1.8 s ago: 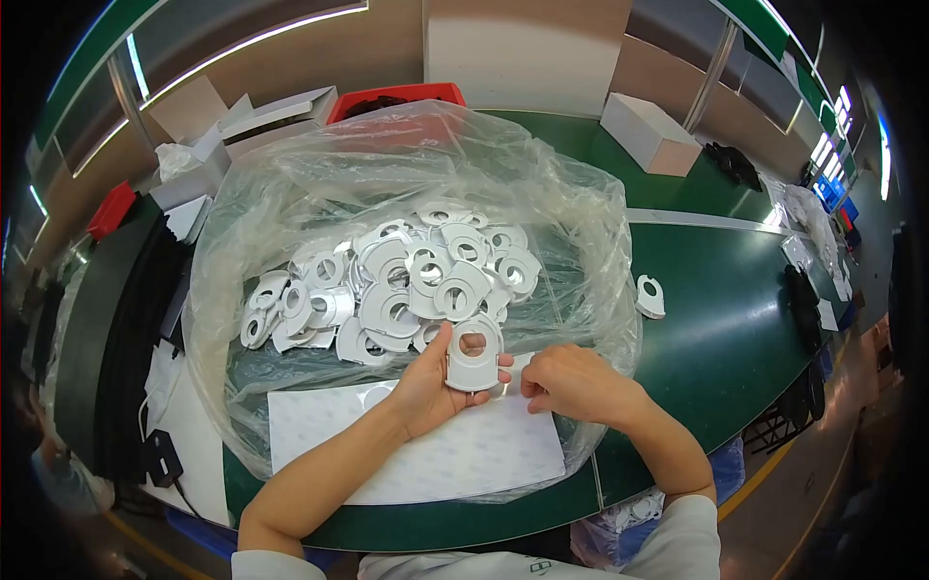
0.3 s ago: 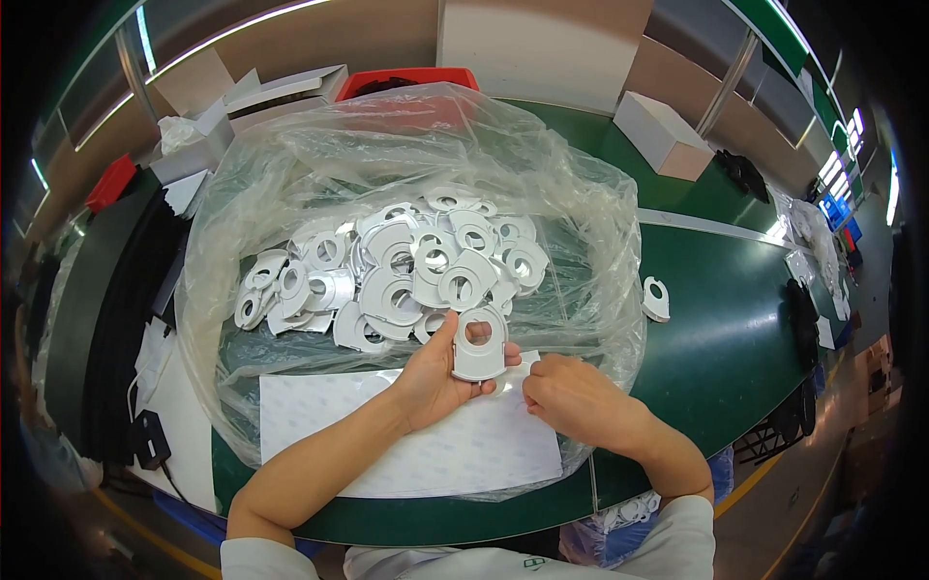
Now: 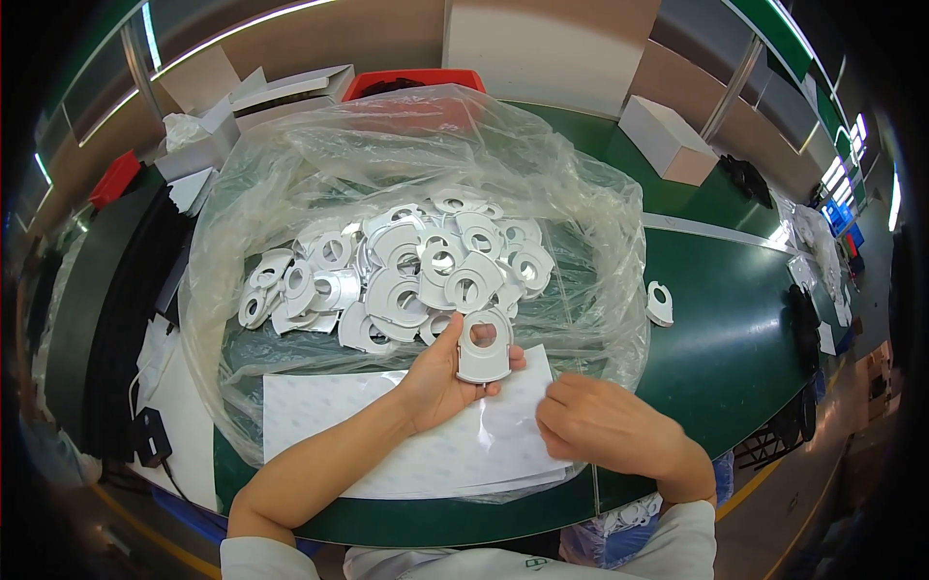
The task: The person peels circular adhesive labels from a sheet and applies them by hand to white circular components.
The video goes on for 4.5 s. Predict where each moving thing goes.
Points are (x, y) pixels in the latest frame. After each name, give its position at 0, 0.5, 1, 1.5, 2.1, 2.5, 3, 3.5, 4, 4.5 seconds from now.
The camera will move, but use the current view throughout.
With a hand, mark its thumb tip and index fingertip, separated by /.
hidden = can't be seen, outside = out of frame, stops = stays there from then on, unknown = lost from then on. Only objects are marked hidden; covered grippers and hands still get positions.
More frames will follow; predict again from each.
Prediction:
translucent adhesive ring label: hidden (540, 342) (489, 338) (521, 308) (490, 340) (489, 345) (488, 343) (487, 344) (484, 344) (489, 350)
left hand: (452, 312)/(496, 332) (474, 334)/(497, 354) (453, 317)/(504, 345) (489, 331)/(501, 354) (445, 317)/(505, 337) (447, 314)/(500, 348) (445, 310)/(501, 350) (480, 336)/(502, 355) (484, 355)/(503, 351) (495, 358)/(506, 341)
right hand: (560, 430)/(563, 422) (563, 363)/(569, 354) (509, 343)/(513, 345) (540, 304)/(534, 312) (515, 341)/(517, 344) (509, 354)/(513, 354) (508, 354)/(513, 354) (506, 354)/(510, 355) (504, 355)/(507, 353) (516, 338)/(507, 327)

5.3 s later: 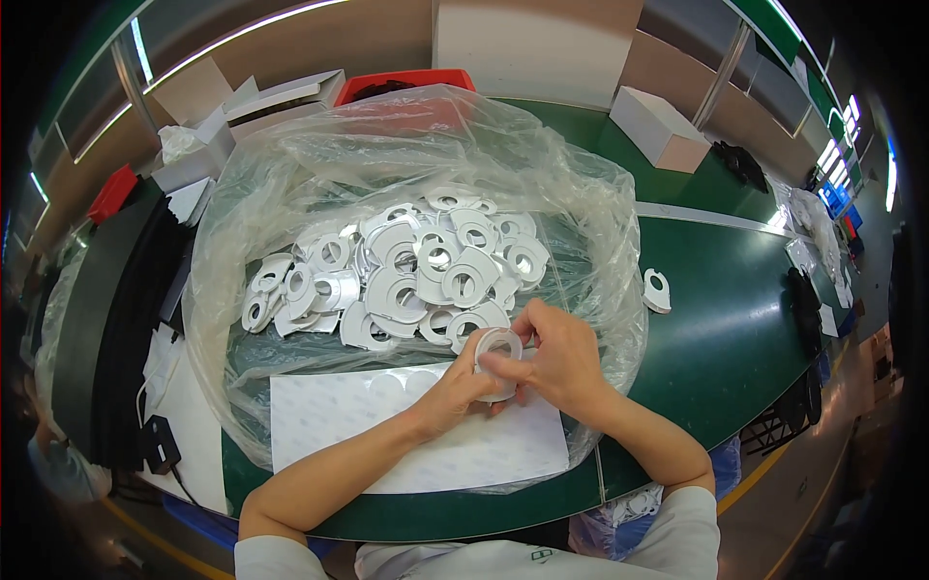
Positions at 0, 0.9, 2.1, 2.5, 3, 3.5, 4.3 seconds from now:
white plastic component with round hole: (496, 362) (608, 261) (651, 292) stops
translucent adhesive ring label: (498, 351) (613, 248) hidden hidden hidden hidden hidden
left hand: (505, 369)/(511, 340) (503, 341)/(518, 336) (465, 324)/(479, 312) (448, 295)/(481, 322) (439, 291)/(478, 321) stops
right hand: (497, 349)/(527, 336) (630, 234)/(635, 235) (532, 432)/(521, 406) (542, 419)/(532, 391) (540, 419)/(529, 390) (541, 426)/(533, 394) (541, 427)/(531, 395)

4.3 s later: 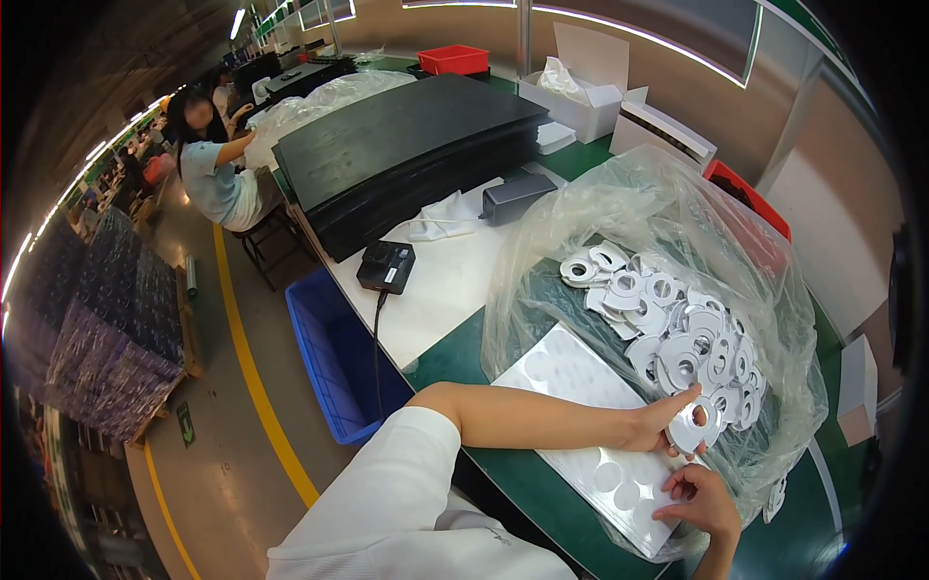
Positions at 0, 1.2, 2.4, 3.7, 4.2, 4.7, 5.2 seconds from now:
white plastic component with round hole: (692, 425) (687, 413) (697, 441) stops
left hand: (696, 380)/(698, 423) (690, 371)/(695, 411) (705, 405)/(715, 441) (712, 409)/(718, 450) (713, 408)/(714, 445) stops
right hand: (654, 519)/(670, 494) (657, 511)/(668, 484) (647, 570)/(645, 565) (654, 534)/(676, 511) (663, 528)/(677, 509) (663, 534)/(672, 514) outside/(680, 574)

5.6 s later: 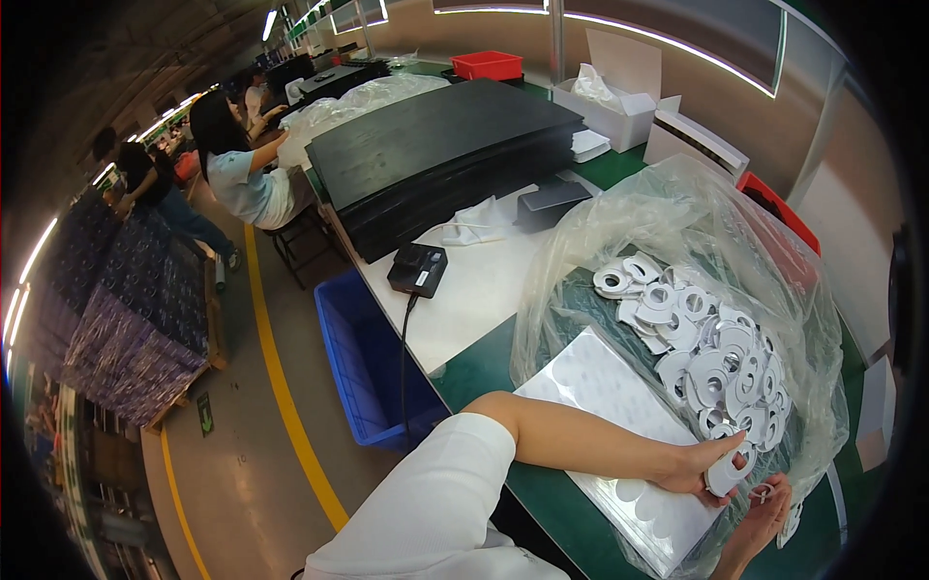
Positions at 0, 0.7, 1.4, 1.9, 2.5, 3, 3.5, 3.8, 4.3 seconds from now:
white plastic component with round hole: (730, 468) (731, 471) (746, 469) (746, 472) (746, 472) (745, 471) (743, 480) (745, 481) (809, 501)
translucent adhesive ring label: (762, 493) (754, 488) (733, 463) (730, 463) (729, 462) (725, 461) (723, 472) (726, 474) (809, 498)
left hand: (740, 428)/(737, 467) (741, 433)/(736, 471) (731, 426)/(734, 474) (731, 424)/(732, 475) (730, 424)/(732, 474) (728, 422)/(733, 472) (731, 427)/(725, 488) (735, 420)/(724, 486) (747, 463)/(748, 463)
right hand: (784, 489)/(769, 494) (781, 485)/(762, 483) (743, 479)/(739, 475) (739, 474)/(733, 473) (736, 473)/(732, 472) (743, 480)/(753, 471) (739, 472)/(736, 478) (724, 478)/(742, 488) (814, 503)/(815, 500)

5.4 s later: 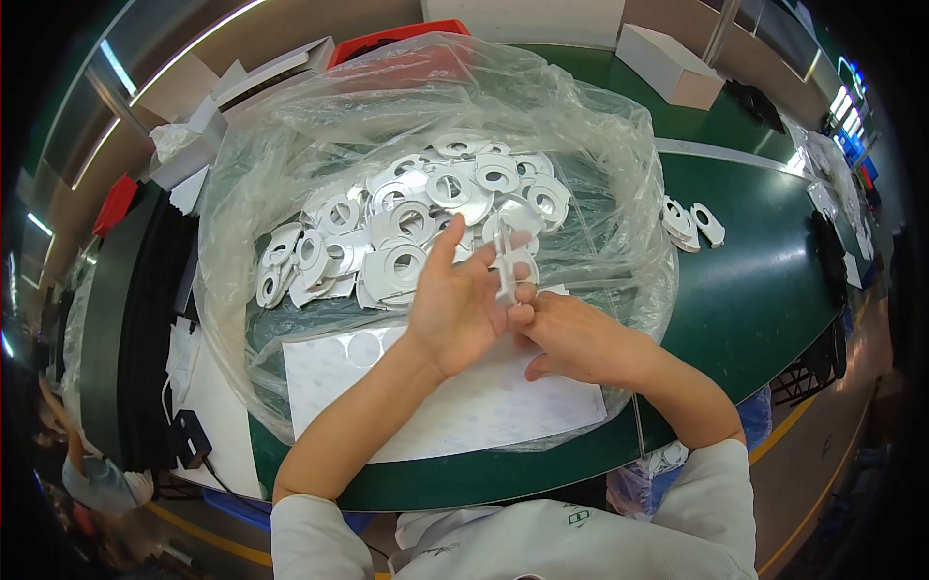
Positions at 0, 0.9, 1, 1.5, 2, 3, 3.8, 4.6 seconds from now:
white plastic component with round hole: (512, 265) (486, 271) (486, 271) (489, 272) (491, 276) (493, 277) (489, 277) (510, 290)
translucent adhesive ring label: hidden hidden hidden hidden (492, 259) (492, 261) (488, 261) (513, 274)
left hand: (471, 225)/(527, 236) (446, 238)/(505, 226) (447, 240)/(502, 225) (448, 240)/(508, 233) (450, 241)/(514, 251) (451, 240)/(510, 254) (490, 251)/(507, 259) (451, 239)/(534, 264)
right hand: (536, 375)/(533, 345) (534, 369)/(532, 340) (536, 377)/(534, 346) (542, 397)/(542, 383) (515, 251)/(515, 257) (514, 258)/(517, 261) (520, 252)/(526, 233) (522, 284)/(548, 269)

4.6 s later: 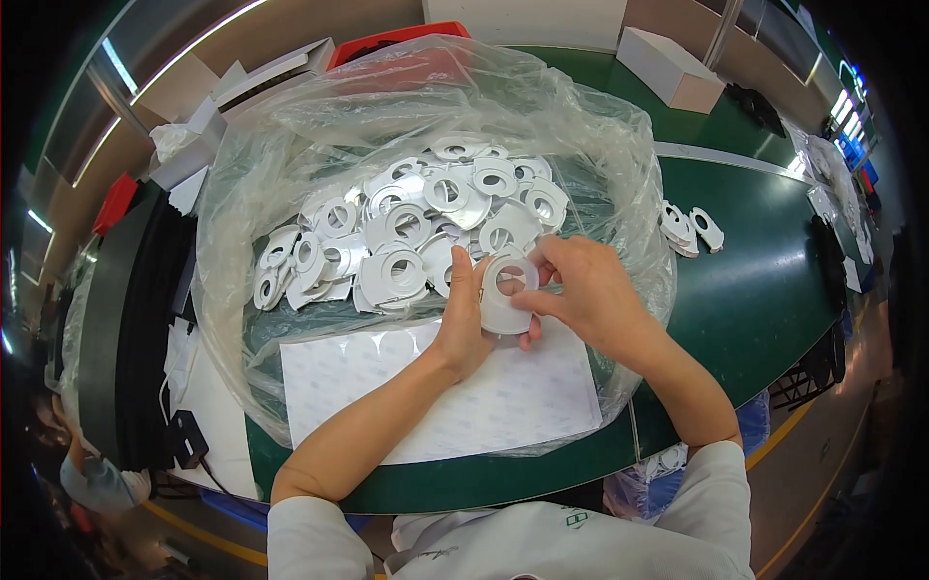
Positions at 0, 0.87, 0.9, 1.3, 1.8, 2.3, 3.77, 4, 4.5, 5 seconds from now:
white plastic component with round hole: (508, 294) (643, 255) (648, 254) (695, 240) stops
white plastic component with round hole: hidden (447, 249) (445, 250) (471, 239) (500, 287) stops
left hand: (450, 243)/(533, 269) (487, 297)/(471, 269) (486, 299)/(470, 273) (496, 237)/(487, 254) (465, 254)/(509, 273) (467, 252)/(517, 261) (459, 256)/(521, 260) stops
right hand: (520, 288)/(547, 273) (633, 212)/(633, 199) (605, 228)/(604, 214) (534, 404)/(530, 382) (536, 410)/(530, 384) (532, 410)/(530, 389) (520, 270)/(523, 276) (521, 271)/(523, 277) (519, 270)/(525, 273) (519, 270)/(519, 258)

